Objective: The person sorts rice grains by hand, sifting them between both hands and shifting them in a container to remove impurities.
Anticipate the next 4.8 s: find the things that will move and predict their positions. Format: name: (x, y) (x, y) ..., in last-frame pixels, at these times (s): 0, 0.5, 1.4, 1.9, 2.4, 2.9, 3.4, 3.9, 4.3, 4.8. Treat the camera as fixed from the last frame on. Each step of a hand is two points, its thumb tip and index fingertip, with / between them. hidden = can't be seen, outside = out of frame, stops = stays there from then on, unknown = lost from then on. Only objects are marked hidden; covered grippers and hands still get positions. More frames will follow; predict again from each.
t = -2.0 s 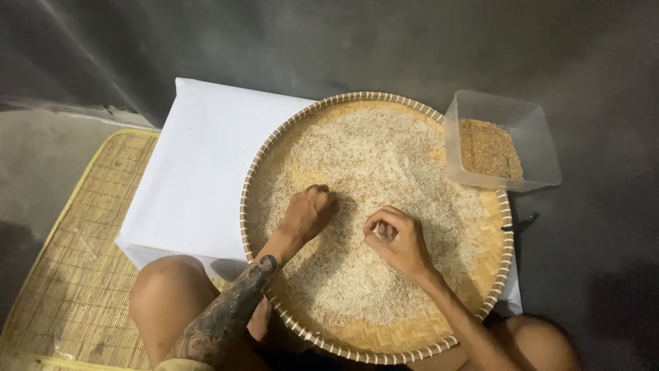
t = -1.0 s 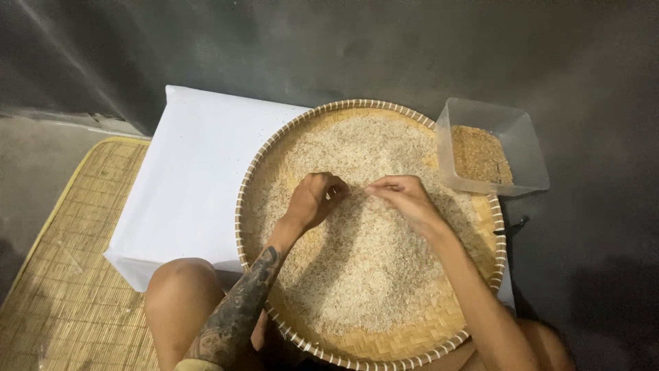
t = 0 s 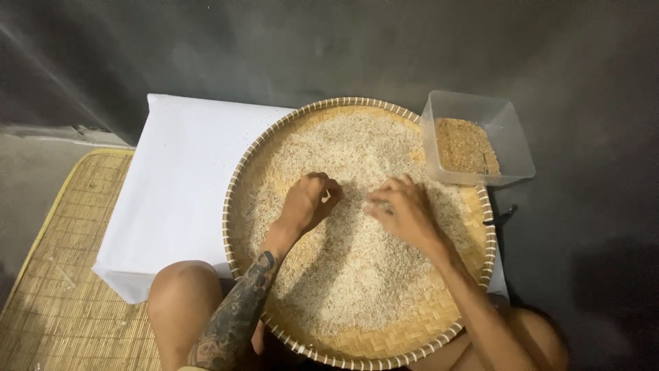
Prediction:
left hand: (336, 195)/(340, 194) (334, 199)/(337, 199) (302, 186)/(305, 189) (302, 182)/(305, 183) (309, 182)/(314, 177) (331, 181)/(342, 175) (313, 209)/(317, 208) (306, 197)/(308, 198) (323, 230)/(324, 234) (322, 200)/(321, 199)
right hand: (371, 208)/(370, 200) (395, 201)/(398, 195) (333, 189)/(328, 186) (333, 197)/(328, 188) (329, 174)/(328, 172) (346, 174)/(336, 175) (333, 215)/(335, 215) (335, 239)/(326, 228) (342, 229)/(338, 226) (381, 195)/(370, 198)

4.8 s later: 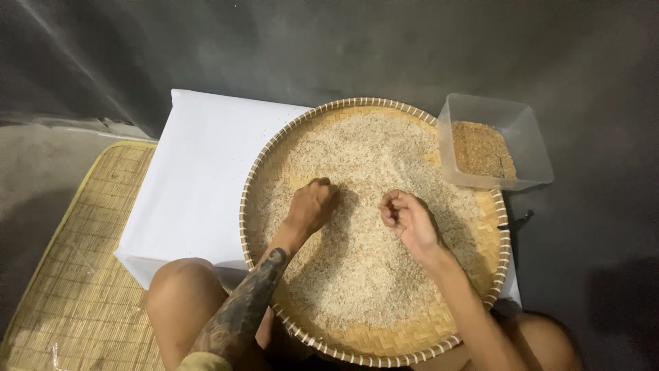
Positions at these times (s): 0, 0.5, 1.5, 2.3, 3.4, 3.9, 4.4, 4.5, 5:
left hand: (336, 200)/(334, 199) (326, 193)/(326, 193) (360, 198)/(363, 196) (340, 194)/(334, 191) (386, 219)/(392, 213) (367, 201)/(370, 200) (367, 194)/(369, 191) (375, 196)/(379, 194) (349, 189)/(354, 187)
right hand: (396, 197)/(385, 200) (354, 185)/(352, 188) (384, 211)/(380, 213) (405, 207)/(400, 200) (436, 201)/(425, 199) (420, 213)/(420, 210) (411, 199)/(405, 199) (411, 204)/(407, 201) (406, 210)/(409, 207)

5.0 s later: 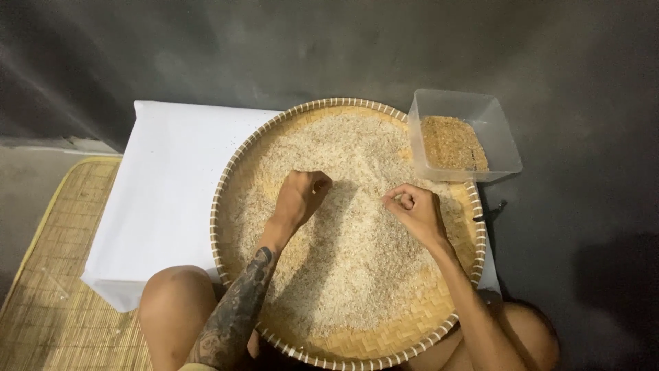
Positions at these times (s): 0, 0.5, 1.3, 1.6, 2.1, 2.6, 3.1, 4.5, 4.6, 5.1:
left hand: (327, 186)/(332, 185) (313, 199)/(315, 193) (299, 218)/(298, 221) (320, 212)/(321, 213) (298, 200)/(299, 204) (306, 194)/(306, 195) (302, 193)/(304, 189) (300, 191)/(303, 194) (296, 186)/(300, 188) (304, 192)/(307, 194)
right hand: (384, 204)/(387, 200) (341, 239)/(336, 238) (357, 208)/(351, 210) (364, 209)/(356, 208) (330, 216)/(329, 220) (329, 196)/(326, 193) (323, 183)/(322, 179) (337, 181)/(333, 178) (328, 189)/(323, 185) (321, 202)/(320, 202)

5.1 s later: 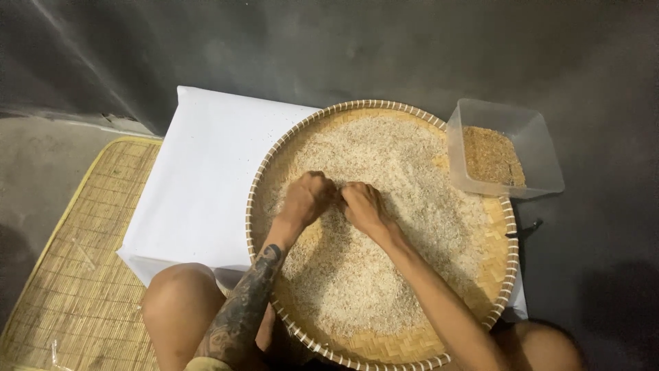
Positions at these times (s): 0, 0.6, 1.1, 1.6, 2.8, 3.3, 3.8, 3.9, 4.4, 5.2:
white rice grains: (372, 220) (372, 220) (372, 220) (372, 220) (365, 238) (366, 246) (354, 248) stops
left hand: (332, 191)/(334, 194) (330, 189)/(331, 187) (346, 182)/(347, 179) (358, 192)/(361, 186) (423, 216)/(425, 178) (294, 197)/(293, 185) (261, 230)/(265, 214) (263, 235)/(267, 217) (269, 238)/(271, 221) (272, 227)/(272, 212)
right hand: (347, 202)/(345, 203) (368, 192)/(360, 186) (369, 177)/(359, 181) (367, 172)/(358, 186) (358, 327)/(376, 277) (283, 276)/(283, 236) (287, 330)/(285, 305) (259, 305)/(254, 259) (297, 276)/(297, 233) (271, 222)/(271, 194)

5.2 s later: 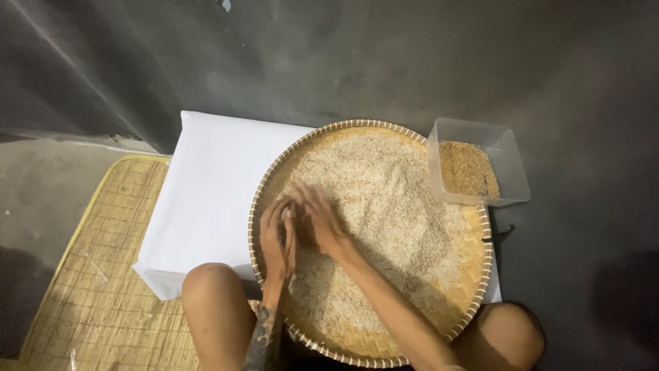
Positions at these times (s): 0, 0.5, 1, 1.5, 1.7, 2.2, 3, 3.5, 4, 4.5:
white rice grains: (360, 231) (350, 221) (346, 203) (387, 163) (394, 162) (397, 165) (361, 230) stops
left hand: (291, 213)/(290, 201) (334, 196)/(340, 183) (342, 186)/(357, 172) (361, 144)/(386, 129) (371, 144)/(397, 127) (384, 145)/(408, 129) (346, 205)/(344, 194) (347, 192)/(346, 187) (336, 183)/(336, 182) (328, 193)/(327, 191)
right hand: (291, 209)/(289, 185) (343, 196)/(340, 180) (367, 191)/(356, 187) (412, 147)/(402, 139) (419, 152)/(407, 141) (407, 156)/(402, 145) (365, 198)/(365, 194) (356, 186)/(356, 184) (367, 178)/(370, 177) (354, 181)/(350, 179)

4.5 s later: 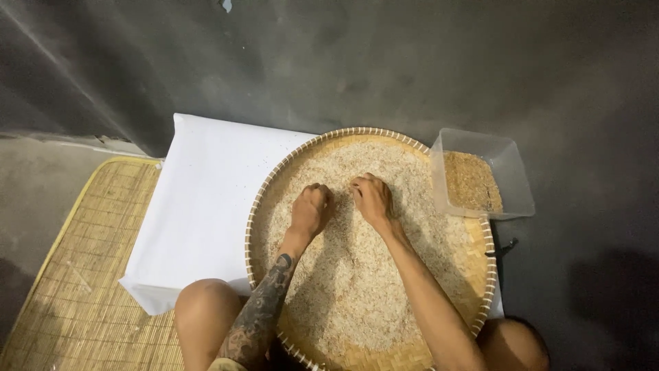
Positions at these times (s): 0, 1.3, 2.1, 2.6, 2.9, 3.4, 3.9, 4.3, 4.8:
left hand: (330, 202)/(329, 200) (334, 188)/(338, 182) (331, 200)/(332, 196) (334, 198)/(341, 191) (328, 208)/(330, 206) (322, 205)/(323, 206) (322, 197)/(326, 196) (342, 198)/(346, 195) (359, 201)/(363, 199)
right hand: (356, 190)/(352, 188) (342, 196)/(339, 190) (346, 199)/(341, 202) (351, 185)/(345, 193) (344, 228)/(343, 230) (356, 207)/(354, 207) (347, 193)/(347, 186) (359, 198)/(360, 191) (381, 201)/(367, 212)

